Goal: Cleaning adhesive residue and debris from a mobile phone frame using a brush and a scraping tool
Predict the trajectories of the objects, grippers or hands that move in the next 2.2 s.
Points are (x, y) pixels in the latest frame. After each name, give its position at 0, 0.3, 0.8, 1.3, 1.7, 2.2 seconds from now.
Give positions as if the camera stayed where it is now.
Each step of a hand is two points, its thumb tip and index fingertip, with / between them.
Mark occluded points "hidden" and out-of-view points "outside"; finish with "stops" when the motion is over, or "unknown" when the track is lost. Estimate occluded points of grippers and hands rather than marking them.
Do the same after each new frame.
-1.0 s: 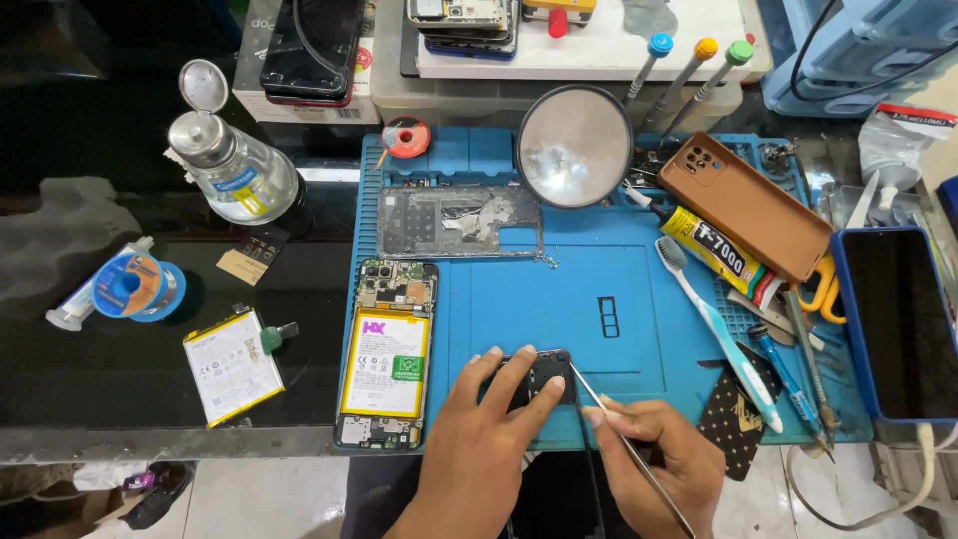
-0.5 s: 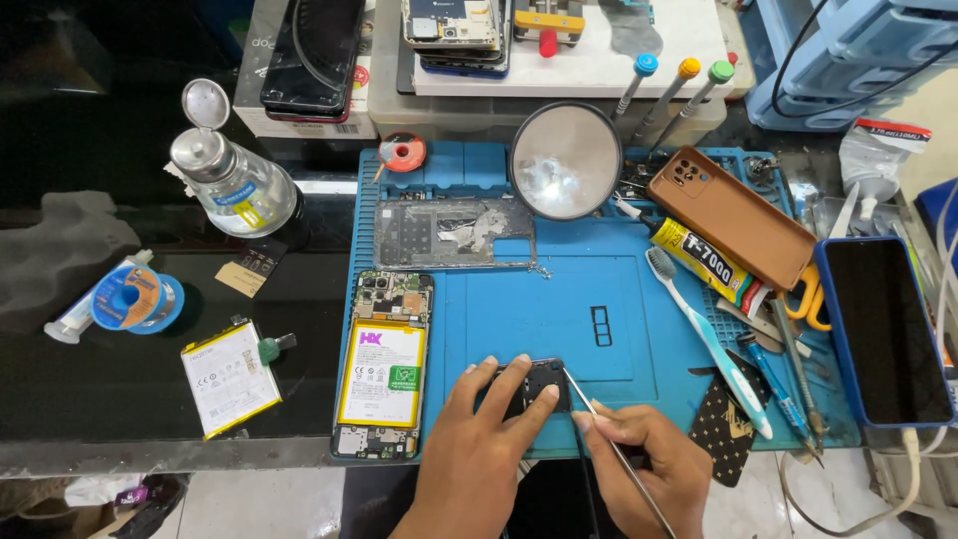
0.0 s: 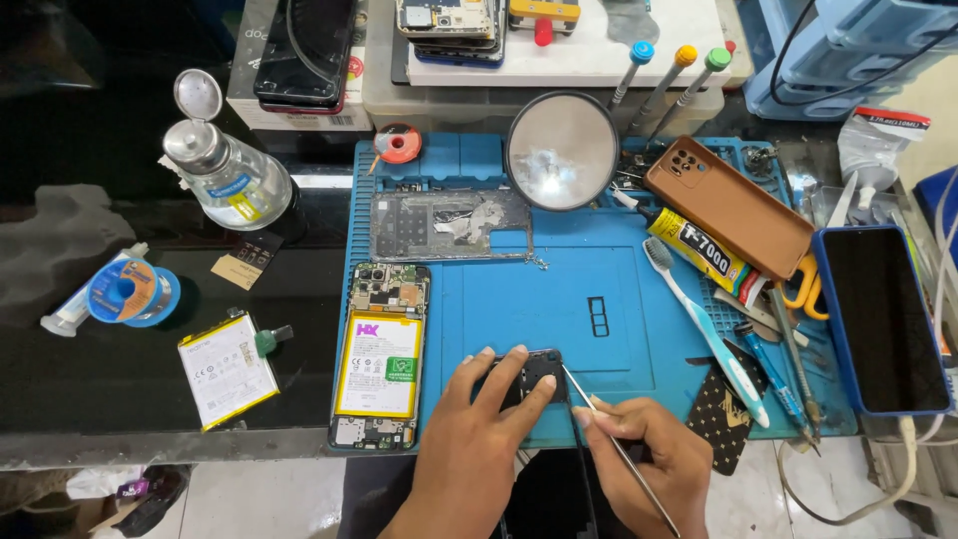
black phone frame: (540, 448) (540, 454) (550, 458) (545, 427) (538, 414) (521, 412)
metal scraping tool: (621, 452) (621, 454) (663, 427) (608, 388) (628, 384) (640, 389)
left hand: (512, 419)/(548, 377) (514, 425)/(548, 382) (524, 406)/(536, 382) (527, 382)/(524, 317) (534, 366)/(517, 299) (511, 358)/(494, 296)
right hand: (581, 413)/(598, 433) (581, 420)/(602, 441) (623, 366)/(603, 330) (575, 342)/(571, 343) (599, 326)/(583, 328) (598, 329)/(599, 302)

